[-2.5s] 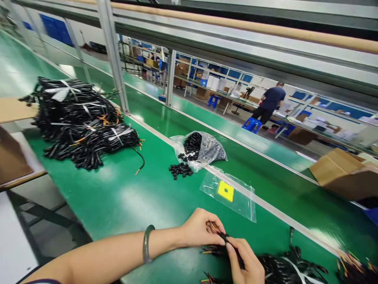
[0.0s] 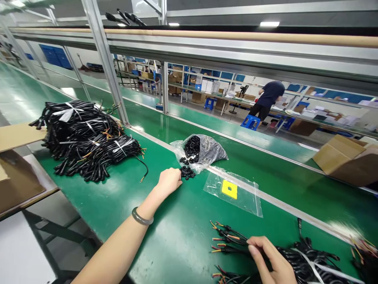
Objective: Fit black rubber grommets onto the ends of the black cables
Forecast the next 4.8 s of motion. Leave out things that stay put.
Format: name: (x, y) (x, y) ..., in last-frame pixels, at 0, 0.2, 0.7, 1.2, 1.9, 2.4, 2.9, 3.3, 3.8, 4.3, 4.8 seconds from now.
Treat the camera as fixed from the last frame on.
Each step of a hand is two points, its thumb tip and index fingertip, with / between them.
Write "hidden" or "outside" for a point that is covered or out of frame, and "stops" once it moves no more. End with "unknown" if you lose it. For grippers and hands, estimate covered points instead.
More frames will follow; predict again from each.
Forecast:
black cable with stripped wire ends: hidden (249, 238) (249, 238) (249, 238) (248, 237) (247, 237) (244, 236) (244, 235) (243, 233) (242, 236) (241, 237)
black rubber grommet: (181, 174) (199, 180) (225, 187) (235, 188) (226, 218) (224, 221) stops
left hand: (180, 182)/(180, 181) (196, 183)/(200, 182) (221, 189)/(222, 192) (227, 190)/(231, 191) (229, 219)/(227, 216) (227, 220)/(225, 218) stops

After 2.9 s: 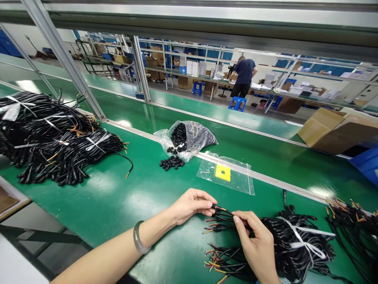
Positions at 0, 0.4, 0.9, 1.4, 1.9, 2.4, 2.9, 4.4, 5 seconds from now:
black cable with stripped wire ends: (233, 215) (233, 214) (232, 213) (231, 215) (230, 216) (232, 214) (228, 217) (229, 219) (229, 221)
black rubber grommet: (214, 207) (214, 207) (213, 207) (213, 206) (213, 206) (215, 209) (220, 215) (225, 219) (226, 221)
left hand: (216, 205)/(216, 204) (216, 206)/(215, 204) (214, 205)/(215, 204) (214, 205)/(214, 203) (216, 206)/(215, 203) (216, 211)/(214, 206) (219, 218)/(221, 213) (226, 222)/(225, 217) (230, 226)/(230, 220)
right hand: (236, 218)/(232, 214) (237, 218)/(233, 213) (237, 219)/(232, 212) (236, 221)/(230, 214) (236, 222)/(229, 217) (237, 220)/(232, 216) (230, 222)/(226, 219) (232, 222)/(226, 221) (231, 222)/(226, 225)

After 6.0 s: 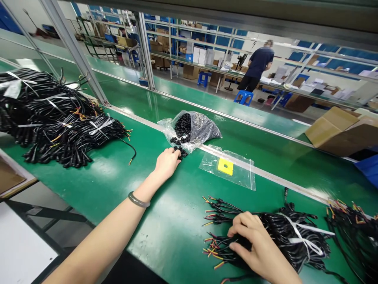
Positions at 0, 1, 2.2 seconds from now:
black rubber grommet: (179, 155) (207, 163) (221, 165)
left hand: (179, 160)/(178, 157) (205, 165)/(208, 164) (219, 167)/(222, 163)
right hand: (231, 239)/(231, 237) (235, 218)/(231, 219) (238, 213)/(233, 216)

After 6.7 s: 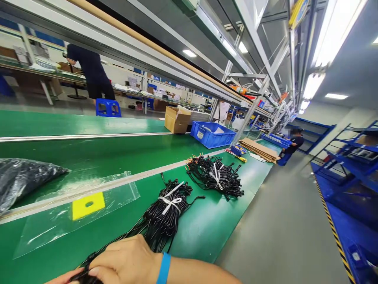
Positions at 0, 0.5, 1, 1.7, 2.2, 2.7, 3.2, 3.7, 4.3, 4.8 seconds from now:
black cable with stripped wire ends: (89, 273) (93, 276) (94, 277) (96, 274) (94, 270) (95, 265) hidden hidden hidden hidden
black rubber grommet: hidden hidden hidden hidden hidden outside outside outside (63, 227) (81, 212)
right hand: (83, 280)/(89, 271) (95, 270)/outside (97, 274)/outside (101, 271)/outside (98, 271)/(90, 276) (101, 265)/(93, 268) (105, 259)/(106, 258) outside (103, 267)/(101, 275) (103, 265)/(102, 273)

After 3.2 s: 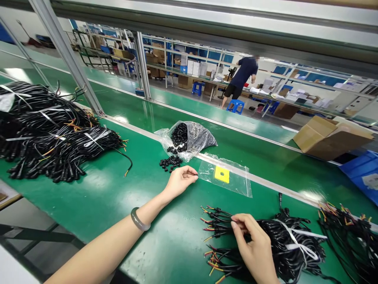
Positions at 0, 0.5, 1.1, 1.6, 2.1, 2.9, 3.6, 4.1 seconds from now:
black cable with stripped wire ends: hidden hidden (228, 224) (228, 223) (233, 218) (232, 217) (229, 220) (229, 220)
black rubber grommet: (197, 175) (198, 177) (212, 175) (219, 174) (215, 202) (214, 207) stops
left hand: (198, 178)/(197, 175) (201, 178)/(198, 175) (211, 177)/(214, 177) (215, 176)/(217, 180) (217, 201)/(216, 199) (217, 209)/(214, 204) (216, 210)/(214, 204) (217, 213)/(215, 206)
right hand: (234, 223)/(232, 222) (230, 251)/(229, 253) (232, 227)/(227, 229) (232, 225)/(227, 227) (236, 222)/(232, 220) (233, 222)/(230, 221) (231, 224)/(226, 223) (231, 223)/(227, 223)

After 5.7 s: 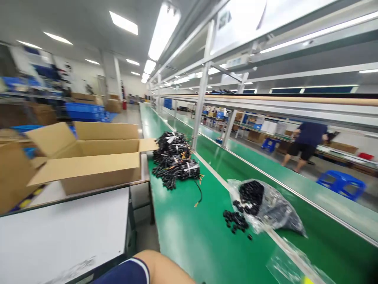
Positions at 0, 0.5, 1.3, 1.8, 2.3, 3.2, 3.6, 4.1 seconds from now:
black rubber grommet: (249, 237) (249, 237) (249, 237) (249, 237) (251, 237) (253, 237) (257, 241) (267, 253)

